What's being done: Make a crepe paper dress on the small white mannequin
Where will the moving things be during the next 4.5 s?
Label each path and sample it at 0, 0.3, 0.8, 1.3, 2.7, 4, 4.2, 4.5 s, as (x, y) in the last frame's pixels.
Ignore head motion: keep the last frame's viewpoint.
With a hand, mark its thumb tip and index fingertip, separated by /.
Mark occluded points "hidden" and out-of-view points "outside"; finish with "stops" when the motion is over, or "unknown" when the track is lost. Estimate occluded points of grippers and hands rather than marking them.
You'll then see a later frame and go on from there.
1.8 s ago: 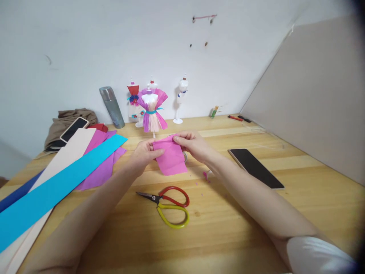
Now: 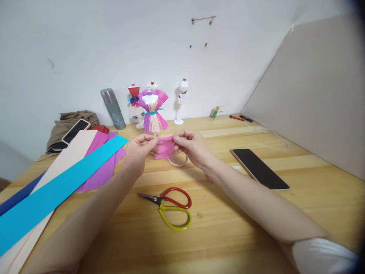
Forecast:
left hand: (163, 138)/(156, 141) (162, 140)/(156, 142) (161, 140)/(155, 142) (161, 140)/(155, 142) (159, 141)/(160, 140) (168, 146)/(163, 136) (168, 146)/(163, 140) (165, 143)/(160, 143)

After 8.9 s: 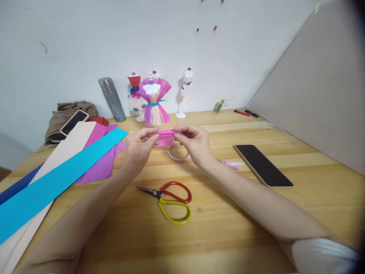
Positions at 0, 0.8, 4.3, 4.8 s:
long turquoise crepe paper sheet: (61, 179) (61, 179) (61, 179) (39, 199)
long pale peach crepe paper sheet: (63, 154) (63, 154) (63, 154) (49, 166)
left hand: (161, 133)/(158, 131) (160, 136)/(161, 137) (66, 141)/(64, 140) (101, 149)/(100, 145)
right hand: (172, 134)/(172, 132) (171, 136)/(173, 133) (162, 184)/(160, 192) (162, 183)/(160, 192)

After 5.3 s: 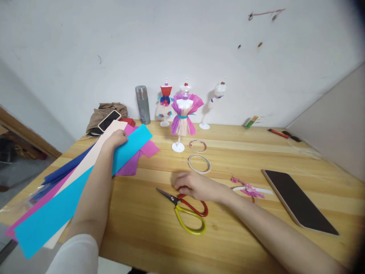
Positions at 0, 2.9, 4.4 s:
pink crepe paper rectangle: (149, 149) (149, 149) (150, 141)

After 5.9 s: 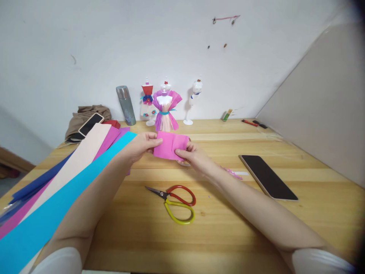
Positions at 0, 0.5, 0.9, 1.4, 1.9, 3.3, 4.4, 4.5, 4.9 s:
pink crepe paper rectangle: (171, 146) (175, 147) (175, 147) (176, 148) (171, 148) (176, 146) (174, 141) (176, 139) (175, 145)
left hand: (166, 141)/(162, 145) (172, 143)/(170, 143) (171, 143)/(170, 144) (170, 143)/(165, 146) (172, 144)/(166, 147) (175, 140)/(175, 144) (176, 141)/(174, 141) (176, 140)/(174, 141) (174, 139)/(172, 142)
right hand: (172, 151)/(176, 155) (175, 147)/(178, 143) (178, 144)/(180, 142) (179, 143)/(182, 143) (188, 134)/(181, 145) (174, 150)/(177, 138) (177, 143)/(178, 145) stops

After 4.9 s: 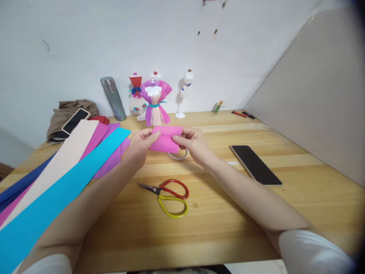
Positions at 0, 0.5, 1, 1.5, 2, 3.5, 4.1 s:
left hand: (164, 133)/(162, 137) (163, 131)/(160, 136) (163, 133)/(163, 133) (168, 145)/(169, 136) (166, 140)/(167, 141) (169, 139)/(165, 141) (168, 138)/(168, 139)
right hand: (170, 137)/(170, 137) (172, 134)/(173, 137) (175, 126)/(175, 136) (173, 133)/(176, 138) (172, 135)/(175, 135) (175, 136)/(168, 136) (169, 137)/(170, 139)

